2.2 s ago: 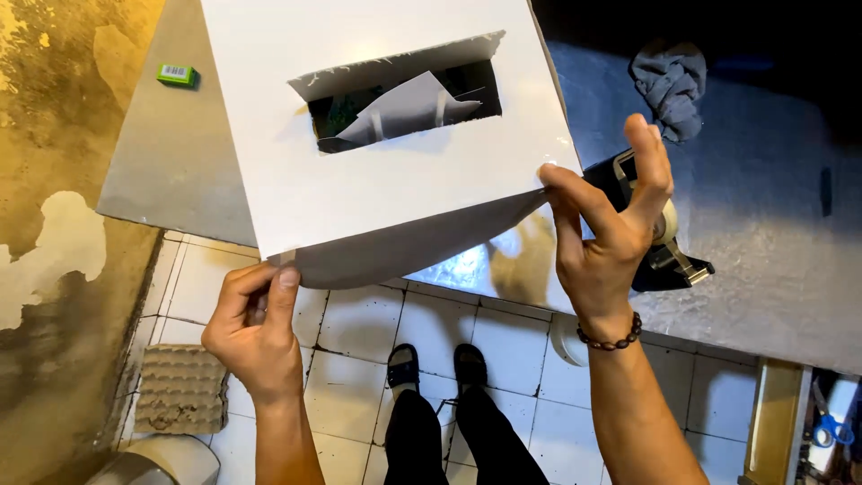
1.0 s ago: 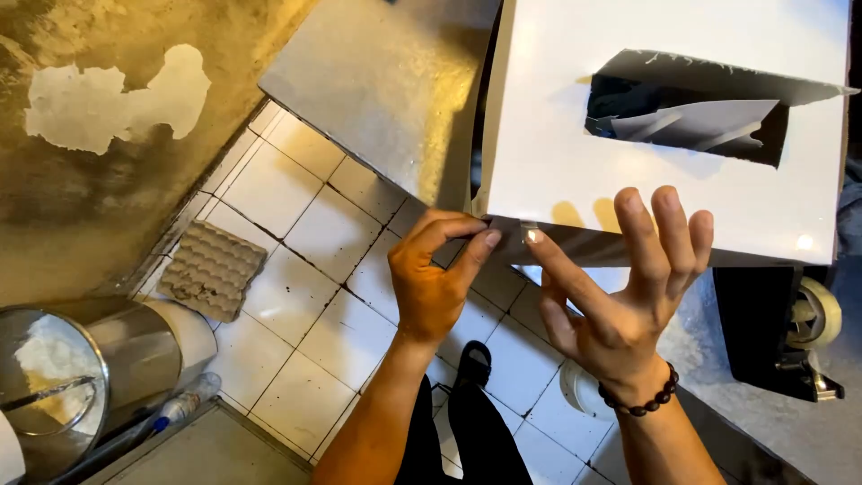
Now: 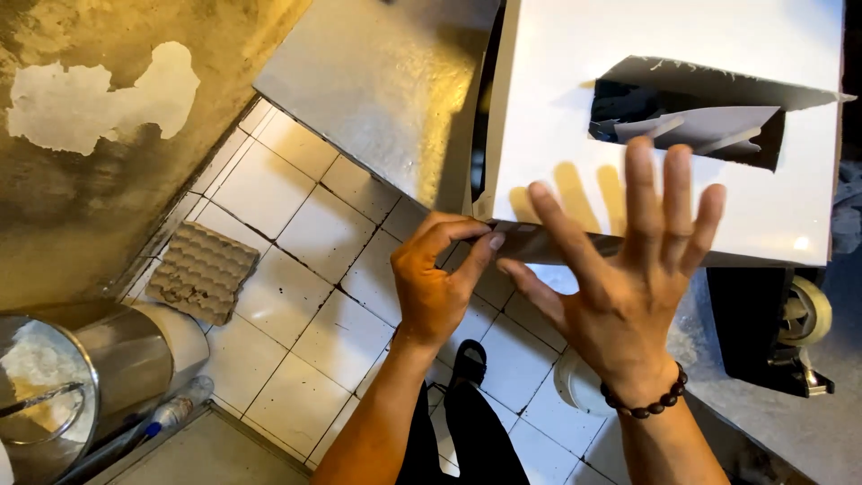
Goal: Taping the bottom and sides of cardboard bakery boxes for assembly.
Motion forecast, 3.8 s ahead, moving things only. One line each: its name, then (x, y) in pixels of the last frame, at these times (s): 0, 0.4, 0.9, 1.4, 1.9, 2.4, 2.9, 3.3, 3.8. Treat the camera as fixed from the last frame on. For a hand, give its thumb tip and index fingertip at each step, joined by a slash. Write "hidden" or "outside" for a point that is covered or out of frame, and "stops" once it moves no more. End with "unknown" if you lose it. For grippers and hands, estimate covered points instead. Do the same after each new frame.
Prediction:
brown cardboard panel: (606, 247) (635, 261) stops
left hand: (496, 235)/(485, 228) (470, 264)/(452, 238) (543, 357)/(544, 340) (669, 359)/(702, 350) (522, 298)/(535, 272) (630, 327)/(664, 311) (609, 333)/(644, 303) (614, 338)/(633, 298) (613, 342)/(619, 302)
right hand: (503, 265)/(539, 184) (792, 305)/outside (858, 395)/(806, 374) (721, 365)/(719, 343) (694, 399)/(671, 378) (685, 353)/(681, 344) (700, 315)/(697, 311) (668, 298)/(666, 292) (665, 281)/(667, 288)

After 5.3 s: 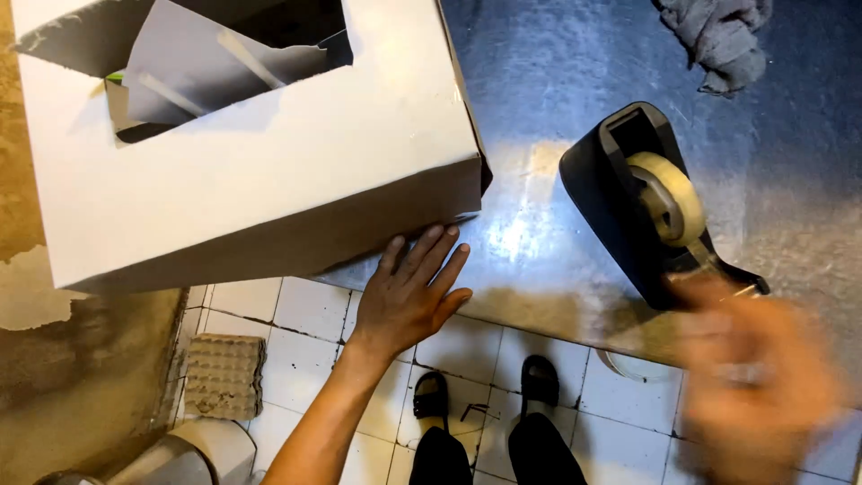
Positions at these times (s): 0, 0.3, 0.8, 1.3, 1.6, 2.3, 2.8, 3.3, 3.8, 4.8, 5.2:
white bakery box with slot: (249, 135) (249, 135) (249, 135) (249, 135) (249, 135) (350, 183) (327, 207) (286, 214) (389, 88) (335, 94) (326, 46)
left hand: (468, 292)/(462, 248) (464, 322)/(465, 279) (369, 353)/(354, 327) (281, 286)/(241, 240) (306, 301)/(147, 221) (284, 278)/(216, 221) (274, 286)/(215, 220) (298, 288)/(194, 213) (278, 110)/(268, 56) (289, 208)/(293, 193) unknown
right hand: (677, 291)/(684, 258) (744, 264)/(712, 261) (700, 303)/(694, 305) (695, 415)/(687, 405) (429, 386)/(426, 377) (323, 308)/(312, 309) (314, 276)/(307, 287) (337, 301)/(344, 308) (563, 275)/(564, 227) (602, 53)/(566, 71) unknown

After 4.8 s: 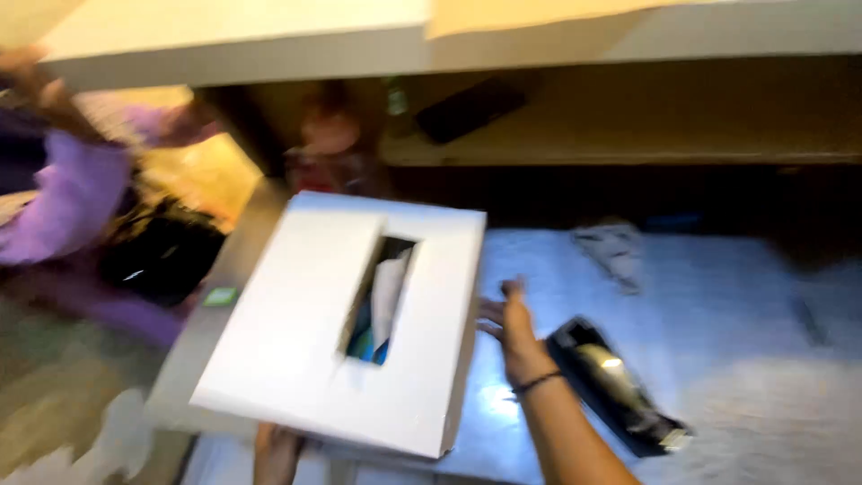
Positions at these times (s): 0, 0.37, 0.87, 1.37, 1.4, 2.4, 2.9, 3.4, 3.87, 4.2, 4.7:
brown cardboard panel with rounded edge: (552, 16) (552, 16) outside (583, 227) (587, 258) outside outside outside outside (514, 468) outside
right hand: (516, 281)/(499, 287) (669, 196)/(680, 153) outside (700, 437)/(679, 426) (678, 462)/(653, 449) (622, 397)/(615, 383) (572, 428)/(574, 432) outside outside/(635, 468) outside/(598, 476) (709, 465)/(696, 446)

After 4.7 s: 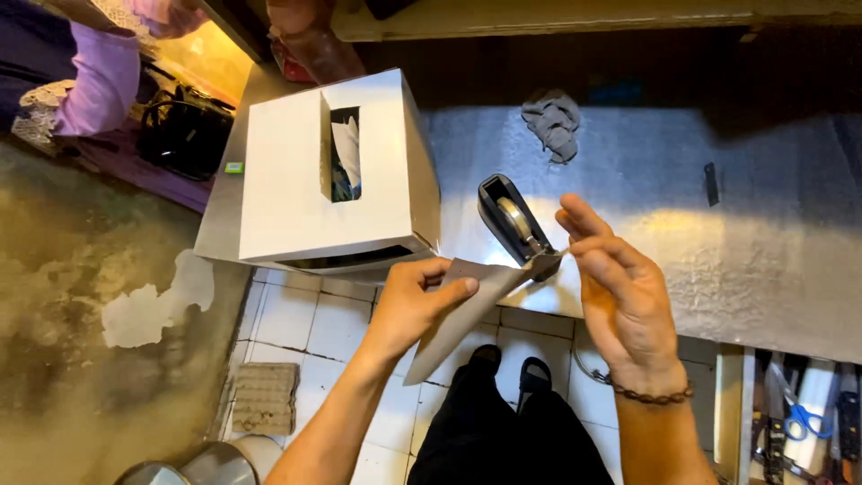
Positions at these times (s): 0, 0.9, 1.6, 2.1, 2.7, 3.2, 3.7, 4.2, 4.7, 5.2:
brown cardboard panel with rounded edge: (465, 310) (467, 316) (471, 287) (422, 287) (404, 300) (379, 311) (361, 330) (358, 316) stops
left hand: (473, 285)/(469, 282) (476, 276)/(486, 260) (469, 263)/(470, 258) (345, 306)/(339, 293) (310, 303)/(307, 296) (295, 323)/(290, 321) (260, 336)/(258, 329) (252, 324)/(249, 315) stops
right hand: (580, 261)/(573, 249) (504, 255)/(497, 242) (510, 257)/(519, 196) (559, 266)/(551, 242) (553, 272)/(557, 275) (564, 295)/(563, 298) (458, 240)/(448, 238) (457, 241)/(451, 240) (461, 238)/(452, 241) (453, 238)/(441, 234)

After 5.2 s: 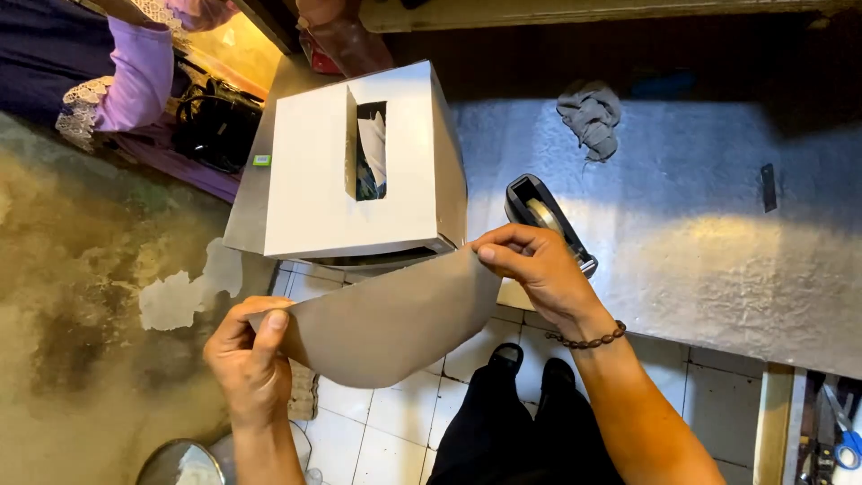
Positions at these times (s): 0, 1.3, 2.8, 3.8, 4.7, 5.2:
brown cardboard panel with rounded edge: (391, 321) (380, 279) (369, 272) (364, 271) (387, 266) (390, 262)
left hand: (280, 317)/(277, 307) (288, 289)/(286, 280) (289, 272)/(284, 270) (293, 272)/(289, 269) (303, 273)/(299, 273) (306, 274)/(300, 273)
right hand: (487, 251)/(475, 246) (464, 254)/(465, 245) (450, 244)/(457, 246) (457, 262)/(437, 211) (342, 292)/(305, 273) (344, 286)/(305, 257)

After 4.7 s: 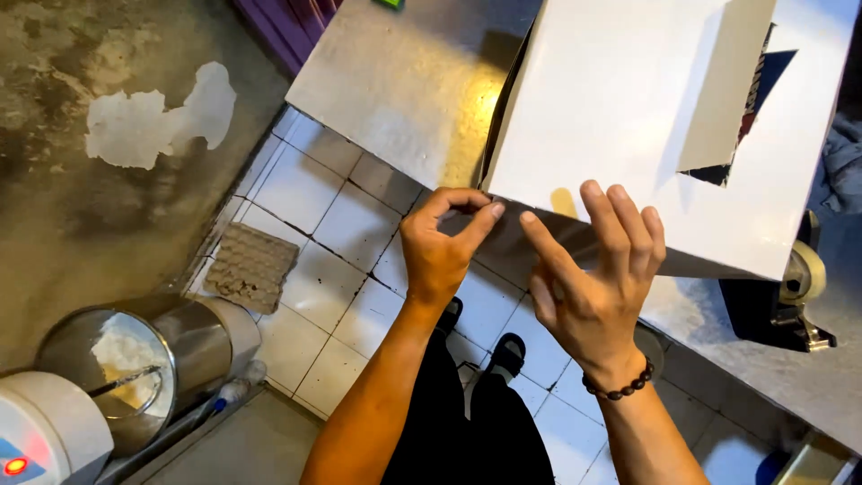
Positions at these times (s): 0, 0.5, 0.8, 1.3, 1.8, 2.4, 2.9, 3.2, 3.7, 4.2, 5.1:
brown cardboard panel with rounded edge: (633, 253) (634, 247) (635, 242) (635, 242) (635, 242) (635, 242) (599, 262) (561, 253) (542, 247) (542, 253) (549, 264)
left hand: (495, 207)/(484, 202) (491, 207)/(480, 202) (484, 215)/(477, 191) (519, 246)/(516, 189) (647, 397)/(666, 370) (740, 357)/(785, 340) (608, 316)/(634, 298) (589, 310)/(619, 285) (573, 330)/(617, 310) (579, 331)/(605, 313) (579, 340)/(617, 315)
right hand: (548, 259)/(525, 219) (545, 249)/(527, 193) (553, 250)/(602, 177) outside (804, 304)/(782, 310) (766, 376)/(761, 379) (644, 370)/(644, 361) (642, 361)/(641, 348) (646, 339)/(644, 327) (622, 310)/(622, 305) (628, 292)/(623, 302)

